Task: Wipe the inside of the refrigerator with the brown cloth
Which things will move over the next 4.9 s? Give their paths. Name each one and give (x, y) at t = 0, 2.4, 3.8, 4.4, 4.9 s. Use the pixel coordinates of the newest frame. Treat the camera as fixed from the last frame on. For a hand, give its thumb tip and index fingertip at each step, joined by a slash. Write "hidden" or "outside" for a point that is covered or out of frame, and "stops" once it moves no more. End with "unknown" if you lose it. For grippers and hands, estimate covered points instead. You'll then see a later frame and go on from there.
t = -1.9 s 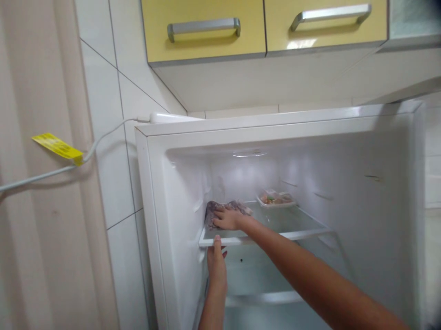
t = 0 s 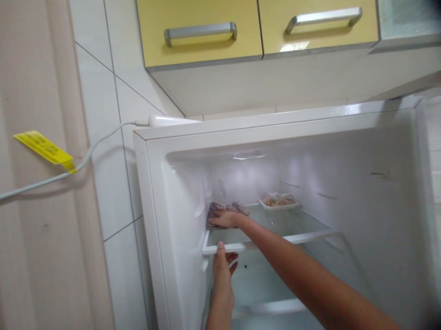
brown cloth: (225, 214) (200, 203) (208, 194) (203, 203) (197, 212)
left hand: (220, 240)/(229, 248) (229, 212)/(227, 199) (225, 209)/(226, 200) unknown
right hand: (209, 221)/(212, 213) (238, 213)/(229, 204) (313, 232)/(305, 226) stops

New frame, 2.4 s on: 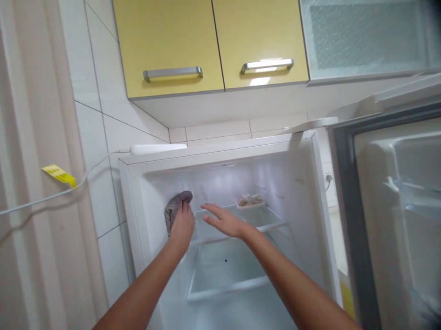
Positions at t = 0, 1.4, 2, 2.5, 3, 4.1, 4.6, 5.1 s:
brown cloth: (178, 209) (189, 200) (183, 208) (176, 217) (165, 219) (189, 183) (185, 184) (163, 197)
right hand: (204, 215)/(200, 209) (268, 227)/(263, 223) stops

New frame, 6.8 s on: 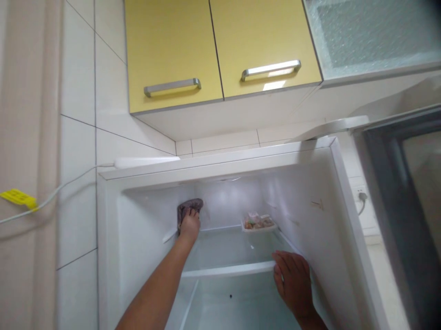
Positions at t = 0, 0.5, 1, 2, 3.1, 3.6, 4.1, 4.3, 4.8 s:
brown cloth: (189, 214) (162, 236) (175, 235) (191, 221) (178, 208) (199, 212) (215, 198) (220, 194) (254, 198)
left hand: (199, 224)/(199, 223) (175, 257)/(178, 246) (184, 251)/(187, 247) (199, 232)/(203, 228) (188, 216)/(191, 209) (199, 210)/(201, 208) unknown

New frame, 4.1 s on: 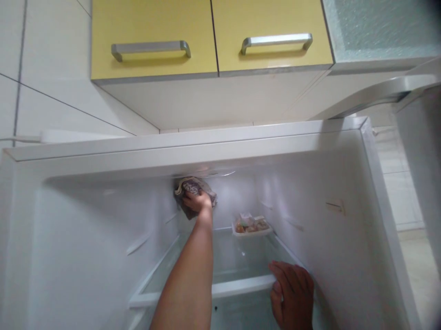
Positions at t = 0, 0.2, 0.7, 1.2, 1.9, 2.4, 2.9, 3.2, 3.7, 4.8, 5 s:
brown cloth: (203, 197) (210, 192) (248, 198) (200, 197) (216, 193) (241, 189) (194, 195) (198, 195) (246, 198) (194, 209) (202, 202)

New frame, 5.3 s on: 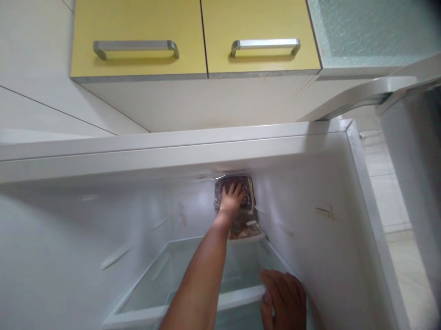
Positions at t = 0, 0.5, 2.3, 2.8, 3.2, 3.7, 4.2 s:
brown cloth: (234, 195) (215, 206) (204, 231) (183, 235) (185, 230) (187, 225) (186, 196)
left hand: (235, 201)/(242, 193) (216, 212)/(225, 203) (206, 237)/(216, 232) (192, 237)/(188, 235) unknown

